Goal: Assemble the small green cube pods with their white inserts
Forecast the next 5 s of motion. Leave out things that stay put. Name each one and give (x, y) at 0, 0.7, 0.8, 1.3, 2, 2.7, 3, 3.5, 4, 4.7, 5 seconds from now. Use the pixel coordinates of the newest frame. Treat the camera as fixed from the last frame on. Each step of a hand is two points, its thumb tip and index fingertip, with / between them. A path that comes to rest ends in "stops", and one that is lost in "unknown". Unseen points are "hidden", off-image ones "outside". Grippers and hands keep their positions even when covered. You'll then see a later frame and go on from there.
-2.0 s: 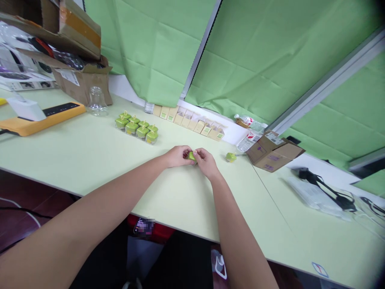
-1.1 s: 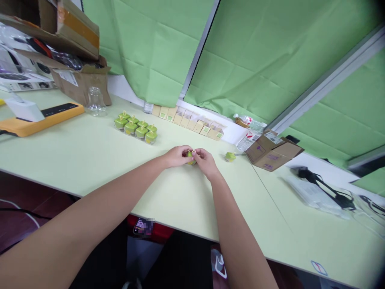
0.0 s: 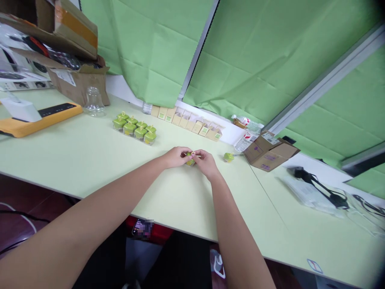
green-lidded cube pod: (190, 159) (221, 161) (221, 159) (225, 158) stops
green pod lid: (149, 136) (149, 136) (149, 136) (149, 136) (167, 147) (188, 158) (190, 157) (191, 153) (199, 153) (195, 153) (194, 154)
clear plastic pod cup: (148, 142) (148, 142) (148, 142) (148, 142) hidden hidden hidden (187, 155) (179, 146) (173, 145) (173, 145)
left hand: (193, 158)/(194, 156) (190, 154)/(189, 157) (190, 155)/(189, 158) (189, 154)/(189, 156) (160, 138)/(164, 132) (190, 149)/(191, 143) (191, 157)/(194, 147) (192, 162)/(194, 151) (180, 151)/(183, 142) (191, 159)/(202, 154) (192, 158)/(203, 153)
right hand: (191, 154)/(192, 155) (224, 158)/(224, 154) (221, 159)/(221, 154) (223, 159)/(223, 156) (204, 155)/(204, 152) (190, 154)/(189, 154) (192, 152)/(192, 155) (197, 148)/(197, 151) (197, 151)/(199, 152) (192, 153)/(192, 155) (192, 155)/(192, 155)

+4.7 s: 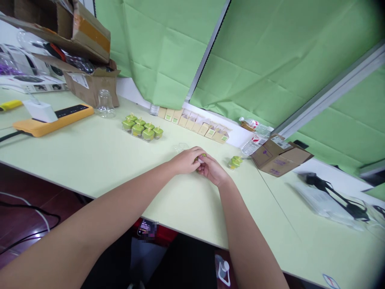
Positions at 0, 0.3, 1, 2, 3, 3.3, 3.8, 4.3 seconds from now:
green pod lid: (203, 156) (202, 157) (199, 159) (198, 154) stops
left hand: (198, 161)/(209, 156) (199, 160)/(210, 156) (202, 163)/(210, 156) (204, 159)/(202, 150) (201, 159)/(197, 151) (201, 160)/(198, 151) (200, 162)/(199, 153) (201, 161)/(201, 149)
right hand: (199, 155)/(199, 158) (199, 157)/(199, 158) (202, 158)/(201, 161) (208, 157)/(202, 155) (201, 160)/(204, 155) (201, 162)/(202, 158) (200, 163)/(199, 158) (203, 158)/(201, 155)

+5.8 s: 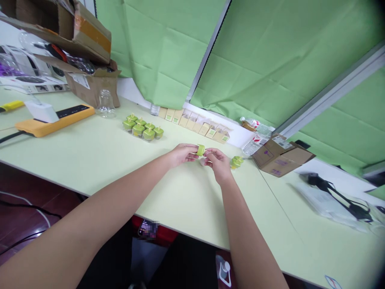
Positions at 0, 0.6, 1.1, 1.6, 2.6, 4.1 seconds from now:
green pod lid: (200, 150) (198, 155) (199, 155) (201, 158) (205, 162) (194, 167)
left hand: (202, 150)/(202, 149) (202, 157)/(200, 154) (201, 156)/(199, 155) (201, 155)/(198, 156) (199, 154)/(198, 152) (203, 150)/(202, 150)

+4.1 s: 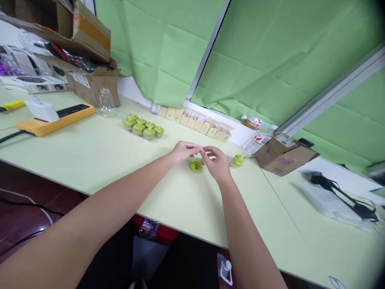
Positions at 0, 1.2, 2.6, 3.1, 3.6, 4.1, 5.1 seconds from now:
green pod lid: (196, 165) (197, 163) (196, 158) (196, 159) stops
left hand: (204, 149)/(203, 149) (199, 172)/(202, 164) (203, 163)/(198, 161) (200, 166)/(202, 158) (200, 166)/(203, 158) (200, 167)/(203, 159) (199, 169)/(202, 162)
right hand: (203, 152)/(203, 150) (212, 148)/(213, 149) (202, 155)/(200, 156) (202, 161)/(198, 164) (202, 160)/(198, 162) (203, 163)/(197, 164) (201, 164)/(196, 166)

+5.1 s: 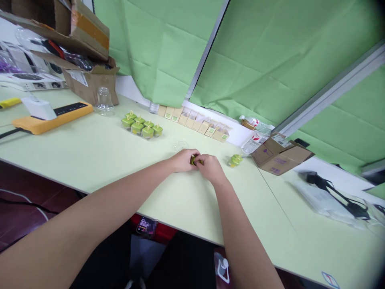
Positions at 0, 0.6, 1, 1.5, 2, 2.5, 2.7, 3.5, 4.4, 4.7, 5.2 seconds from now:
green pod lid: (193, 161) (194, 158) (194, 160) (192, 158) (193, 158) (198, 153) (200, 152) (199, 146) stops
left hand: (197, 168)/(200, 161) (198, 166)/(200, 160) (196, 166)/(200, 161) (196, 166)/(199, 160) (197, 167)/(199, 161) (200, 160)/(203, 150) (201, 159)/(206, 149) (202, 152)/(200, 150) (203, 146)/(199, 149) (205, 149)/(200, 151) (203, 150)/(198, 152)
right hand: (199, 163)/(194, 165) (201, 161)/(196, 164) (200, 162)/(195, 165) (199, 161)/(194, 164) (200, 162)/(195, 166) (199, 155)/(202, 152) (199, 152)/(201, 155) (205, 150)/(202, 151) (200, 150)/(201, 151) (199, 151)/(201, 153) (199, 154)/(199, 154)

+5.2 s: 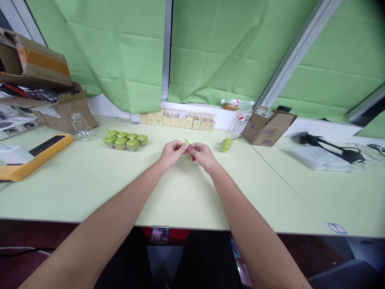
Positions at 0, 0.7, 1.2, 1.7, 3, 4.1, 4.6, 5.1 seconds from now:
white pod insert: hidden (196, 149) (191, 144) (191, 144) (187, 144) (186, 144) (187, 145) (189, 152)
left hand: (189, 145)/(186, 149) (184, 150)/(181, 141) (189, 153)/(187, 143) (187, 144)/(186, 139) (183, 144)/(185, 143) (181, 140)/(185, 141) (182, 141)/(186, 142) (191, 150)/(191, 147)
right hand: (187, 150)/(188, 150) (192, 151)/(195, 146) (187, 146)/(191, 140) (191, 143)/(192, 139) (185, 146)/(186, 142) (192, 145)/(195, 142) (193, 145)/(194, 141) (193, 143)/(190, 145)

